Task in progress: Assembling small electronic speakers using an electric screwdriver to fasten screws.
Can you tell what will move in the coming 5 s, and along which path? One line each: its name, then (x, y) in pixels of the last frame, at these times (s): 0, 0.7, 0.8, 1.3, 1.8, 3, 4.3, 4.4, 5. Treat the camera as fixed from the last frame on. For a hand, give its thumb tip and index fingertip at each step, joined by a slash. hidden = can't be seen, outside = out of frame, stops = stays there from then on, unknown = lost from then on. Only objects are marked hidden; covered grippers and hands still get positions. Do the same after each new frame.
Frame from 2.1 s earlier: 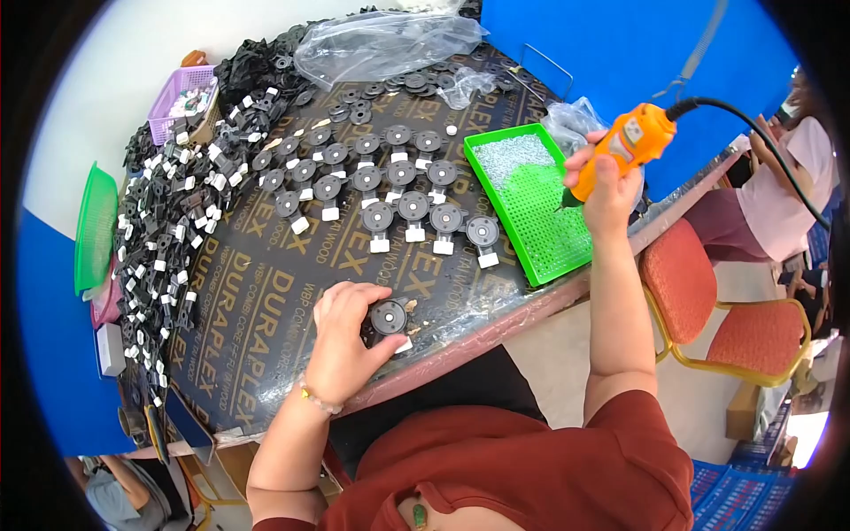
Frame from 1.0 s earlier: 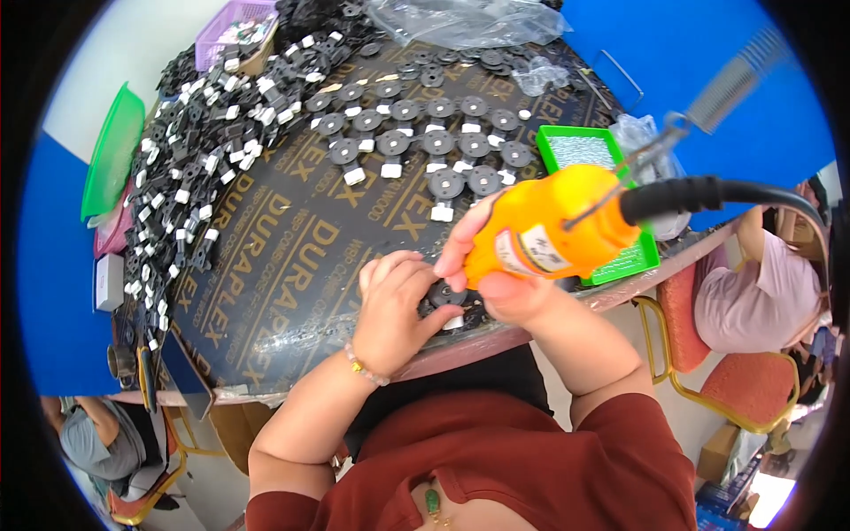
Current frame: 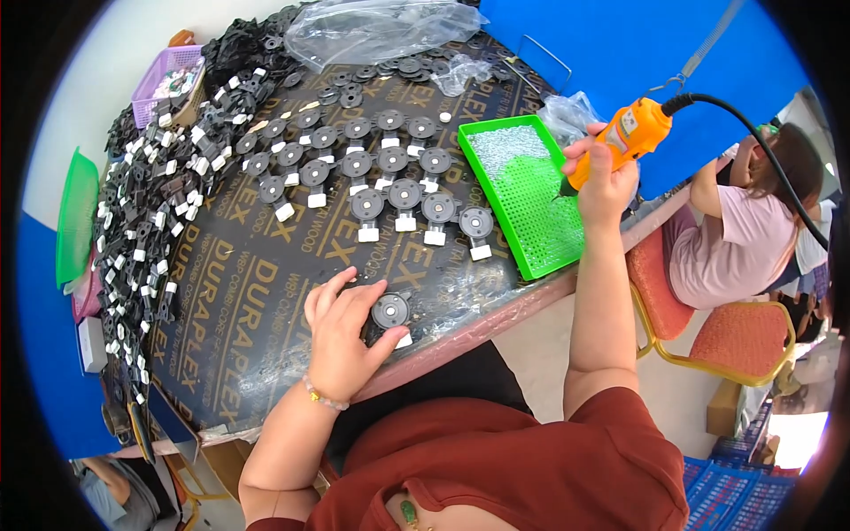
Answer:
orange electric screwdriver: (622, 141) (482, 228) (442, 230) (432, 239) (603, 172) (501, 264) (476, 275) (472, 273) (648, 195)
round black speaker with white connector: (390, 312) (392, 310) (391, 312) (393, 314) (392, 311) (398, 309) hidden hidden (264, 320)
left hand: (398, 332)/(385, 289) (404, 331)/(384, 292) (404, 333)/(384, 294) (404, 330)/(385, 296) (403, 330)/(383, 296) (406, 330)/(392, 290) (404, 326)/(400, 293) (402, 326)/(398, 295) (284, 329)/(266, 289)
right hand: (603, 142)/(591, 128) (447, 300)/(382, 228) (399, 306)/(358, 234) (379, 316)/(359, 253) (584, 202)/(544, 143) (499, 342)/(416, 251) (447, 343)/(398, 278) (425, 348)/(388, 283) (658, 230)/(596, 170)

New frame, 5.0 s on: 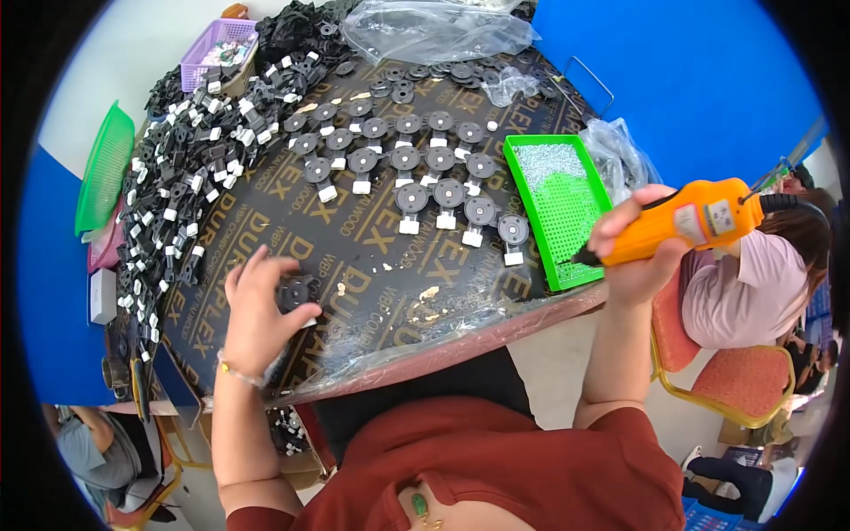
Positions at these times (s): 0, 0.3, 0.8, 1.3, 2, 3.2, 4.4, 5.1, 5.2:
orange electric screwdriver: (677, 223) (658, 200) (659, 209) (593, 253) (505, 239) (653, 194) (490, 237) (531, 269) (531, 269)
round black speaker with white connector: (413, 198) (413, 198) (412, 283) (416, 296) (414, 295) (422, 298) (422, 303) stops
left hand: (313, 306)/(301, 264) (406, 228)/(412, 192) (401, 302)/(413, 268) (425, 316)/(418, 276) (427, 315)/(419, 277) (431, 320)/(422, 277) (434, 321)/(423, 287) (421, 308)/(418, 299) (422, 307)/(416, 301)
right hand: (683, 255)/(634, 194) (644, 217)/(630, 180) (646, 214)/(635, 186) (608, 302)/(543, 206) (487, 290)/(445, 216) (640, 191)/(630, 173) (465, 288)/(427, 227) (538, 333)/(463, 237) (528, 333)/(458, 238)

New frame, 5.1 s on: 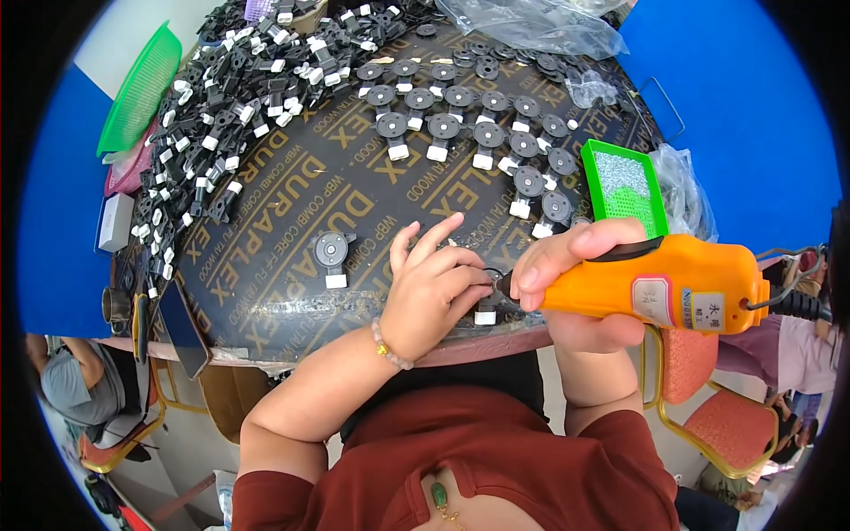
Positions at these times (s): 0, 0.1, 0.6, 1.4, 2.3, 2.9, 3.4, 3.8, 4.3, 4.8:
orange electric screwdriver: (648, 284) (649, 284) (623, 247) (672, 254) (721, 210) (722, 215) (693, 275) (625, 271) (609, 274) (683, 274)
round black speaker with white connector: (489, 291) (489, 291) (487, 285) (474, 279) (479, 279) (482, 279) (484, 281) (491, 283) (490, 279) (367, 263)
left hand: (481, 292)/(481, 283) (482, 292)/(479, 284) (492, 309)/(482, 267) (477, 300)/(469, 265) (486, 301)/(479, 259) (486, 302)/(479, 258) (485, 302)/(483, 260) (486, 303)/(486, 262) (490, 301)/(486, 261) (382, 276)/(357, 234)
right hand: (646, 347)/(581, 235) (639, 346)/(575, 235) (612, 303)/(551, 214) (646, 307)/(583, 209) (714, 202)/(703, 188) (716, 207)/(705, 192) (708, 325)/(656, 221) (622, 330)/(567, 230) (590, 330)/(544, 248) (703, 322)/(655, 223)

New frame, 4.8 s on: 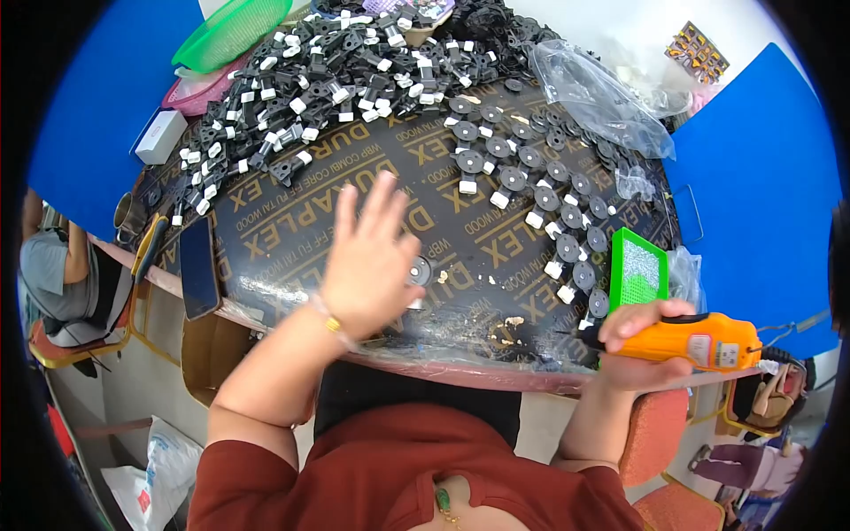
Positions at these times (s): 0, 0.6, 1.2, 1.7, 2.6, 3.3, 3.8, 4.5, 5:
orange electric screwdriver: (680, 341) (724, 318) (715, 318) (729, 340) (638, 318) (714, 322) (724, 342) (634, 314) (710, 322)
round black speaker with white connector: (416, 272) (381, 256) stops
round black speaker with white connector: (470, 162) (463, 194) (495, 313) (505, 320) stops
left hand: (425, 288)/(417, 243) (461, 207)/(467, 181) (489, 334)/(511, 296) (497, 341)/(511, 304) (503, 344)/(517, 307) (506, 343)/(520, 306) (506, 342)/(516, 303) stops
right hand: (689, 379)/(667, 300) (725, 326)/(715, 287) (712, 310)/(706, 294) (729, 352)/(722, 305) (621, 347)/(589, 284) (713, 316)/(709, 300) (726, 350)/(721, 310) (620, 345)/(584, 282) (706, 336)/(693, 288)

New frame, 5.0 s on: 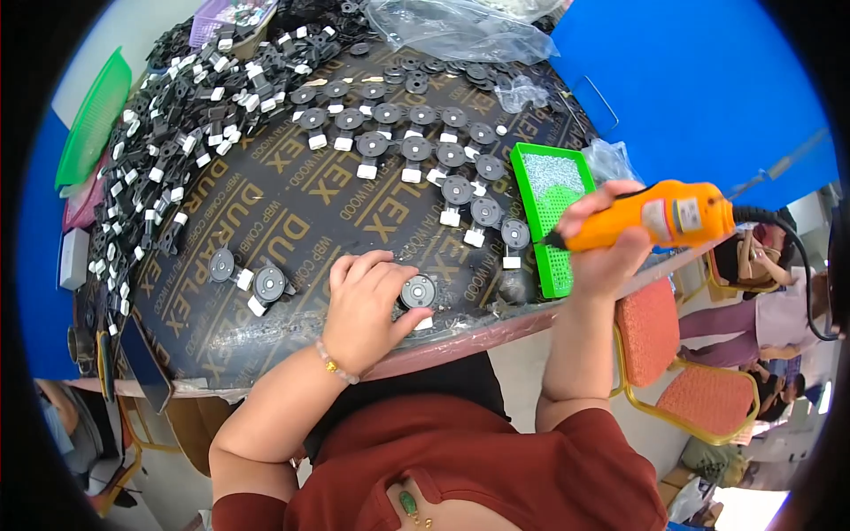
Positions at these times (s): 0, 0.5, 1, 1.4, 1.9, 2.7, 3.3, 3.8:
orange electric screwdriver: (647, 219) (656, 216) (656, 215) (654, 276) (545, 281) (632, 255) (665, 243) (658, 207)
round black speaker with white connector: (418, 292) (421, 292) (421, 292) (422, 292) (424, 292) (252, 291) stops
round black speaker with white connector: (372, 143) (372, 143) (372, 143) (372, 143) (372, 143) (372, 143) (320, 172) (406, 284)
left hand: (424, 313)/(413, 274) (424, 313)/(414, 272) (426, 313)/(416, 273) (426, 313)/(419, 272) (425, 313)/(420, 273) (273, 237)/(258, 191) (324, 184)/(317, 161) (409, 308)/(415, 265)
right hand: (646, 239)/(613, 185) (651, 212)/(639, 194) (651, 214)/(639, 195) (676, 336)/(632, 235) (526, 331)/(471, 256) (660, 292)/(605, 218) (675, 265)/(646, 205) (654, 206)/(641, 186)

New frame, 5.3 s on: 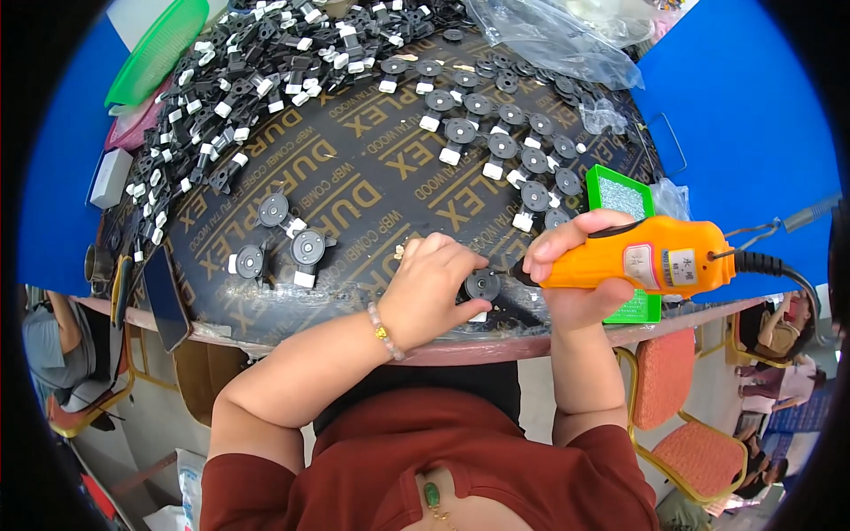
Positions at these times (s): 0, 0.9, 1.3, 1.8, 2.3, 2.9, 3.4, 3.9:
orange electric screwdriver: (635, 258) (712, 243) (710, 246) (713, 250) (649, 278) (621, 264) (624, 265) (623, 273)
right hand: (635, 300)/(584, 219) (705, 238)/(699, 216) (706, 234)/(703, 224) (713, 238)/(707, 225) (648, 329)/(596, 223) (613, 308)/(567, 220) (615, 309)/(569, 223) (616, 327)/(569, 226)

